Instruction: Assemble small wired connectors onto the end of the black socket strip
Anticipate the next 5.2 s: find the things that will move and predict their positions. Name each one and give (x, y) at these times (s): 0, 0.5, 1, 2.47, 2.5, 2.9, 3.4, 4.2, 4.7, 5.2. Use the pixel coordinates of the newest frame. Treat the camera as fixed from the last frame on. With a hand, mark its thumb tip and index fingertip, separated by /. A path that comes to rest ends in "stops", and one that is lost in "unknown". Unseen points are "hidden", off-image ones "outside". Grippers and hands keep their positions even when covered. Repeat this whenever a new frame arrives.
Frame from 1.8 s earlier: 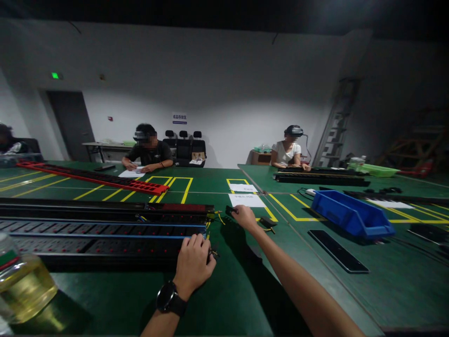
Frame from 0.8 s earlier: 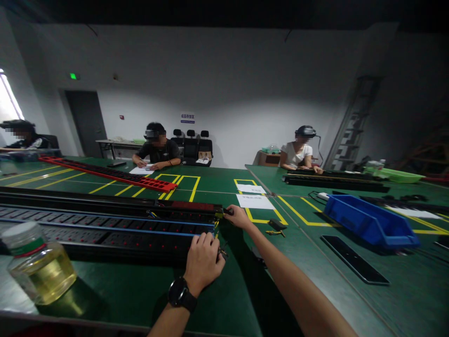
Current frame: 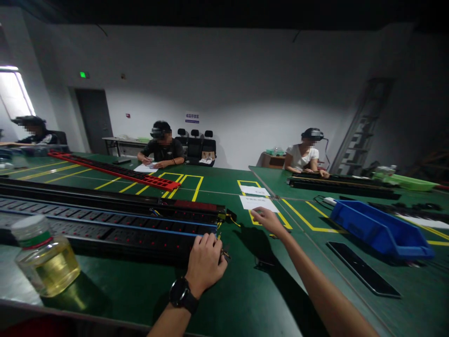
left hand: (220, 255)/(219, 252) (219, 251)/(219, 249) (219, 250)/(219, 249) (220, 249)/(218, 249) (220, 249)/(218, 249) (220, 250)/(219, 249) (219, 249)/(218, 249) (228, 225)/(229, 226) (233, 227)/(235, 228) (227, 225)/(225, 227)
right hand: (252, 212)/(251, 213) (288, 225)/(286, 229) unknown

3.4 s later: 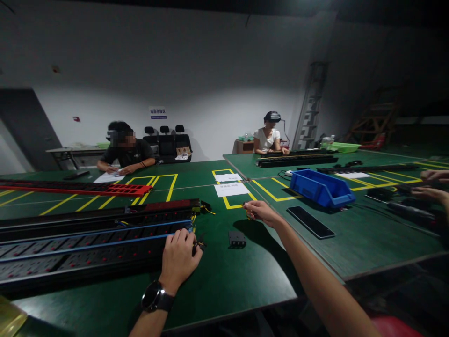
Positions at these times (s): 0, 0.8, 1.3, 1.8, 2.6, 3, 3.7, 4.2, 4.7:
left hand: (195, 245)/(194, 244) (200, 219)/(202, 220) (204, 221)/(207, 221) (198, 220)/(198, 222) (187, 225)/(189, 225) (189, 225)/(191, 226) (193, 225)/(195, 229) stops
right hand: (243, 205)/(244, 210) (200, 222)/(198, 211) (204, 217)/(205, 214) (215, 206)/(215, 210) (224, 205)/(222, 208) (224, 205)/(222, 208) (223, 206)/(221, 210) (233, 206)/(234, 213) (231, 248)/(229, 244)

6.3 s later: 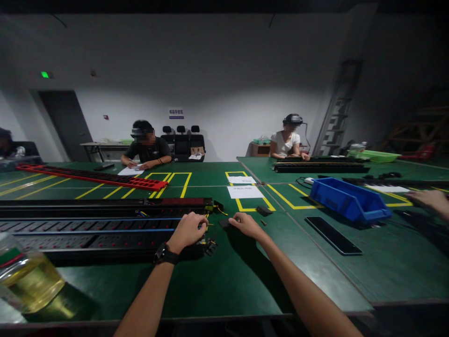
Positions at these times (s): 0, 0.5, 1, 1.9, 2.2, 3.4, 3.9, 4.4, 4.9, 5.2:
small black connector block: (224, 223) (239, 225) (221, 228) (211, 228) stops
short yellow wire: (263, 223) (263, 223) (263, 223) (263, 223) (263, 223) hidden (241, 209) (235, 211) (229, 223) (229, 224)
right hand: (230, 219)/(233, 224) (239, 230)/(236, 225) (222, 230)/(216, 229) (215, 231)/(209, 221) (216, 228)/(211, 221) (240, 219)/(241, 213) (241, 212)/(238, 208) (238, 213)/(232, 212) (231, 227)/(228, 224) (233, 228)/(228, 226)

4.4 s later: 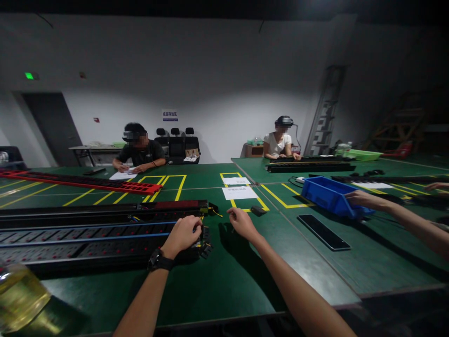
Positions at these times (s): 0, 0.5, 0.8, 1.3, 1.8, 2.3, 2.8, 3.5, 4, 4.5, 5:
short yellow wire: (229, 213) (224, 225) (224, 226) hidden hidden hidden hidden hidden hidden (221, 221) (219, 216)
right hand: (232, 215)/(227, 214) (226, 229)/(223, 226) (228, 230)/(223, 228) (227, 229)/(223, 229) (227, 230)/(223, 229) (227, 229)/(223, 229) (227, 229)/(223, 229) (221, 229)/(222, 228) (216, 228)/(222, 227) (227, 228)/(221, 224) (226, 219)/(220, 218)

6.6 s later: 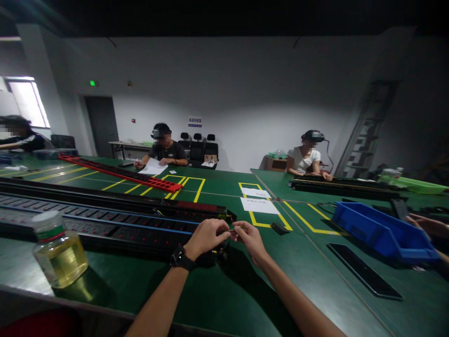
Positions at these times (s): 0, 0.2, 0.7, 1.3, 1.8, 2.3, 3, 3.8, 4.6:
small black connector block: (279, 227) (279, 227) (279, 227) (279, 227) (279, 227) (279, 227) (279, 227) hidden (248, 229)
short yellow wire: (231, 230) (231, 227) (221, 218) (222, 220) (223, 219) hidden hidden hidden hidden
left hand: (230, 234)/(230, 233) (226, 228)/(227, 229) (214, 217)/(214, 217) (215, 219)/(217, 219) (218, 220)/(219, 220) (219, 221)/(219, 220) (218, 223)/(224, 220) (219, 220)/(222, 221) (220, 219)/(221, 220)

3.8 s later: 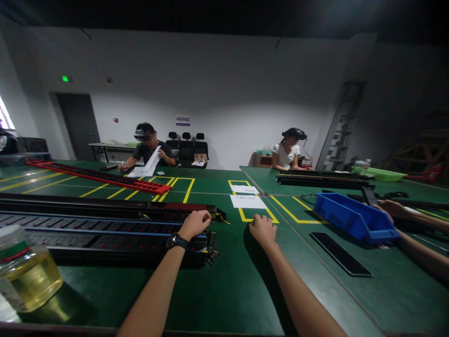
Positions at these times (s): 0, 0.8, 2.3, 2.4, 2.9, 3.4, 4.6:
small black connector block: hidden (237, 226) (215, 224) (215, 224) (215, 224) (215, 227) (247, 221)
right hand: (253, 222)/(254, 218) (243, 221)/(244, 219) (219, 230)/(213, 220) (219, 231)/(212, 219) (221, 233)/(209, 218) (218, 223)/(216, 228) (253, 222)/(254, 227)

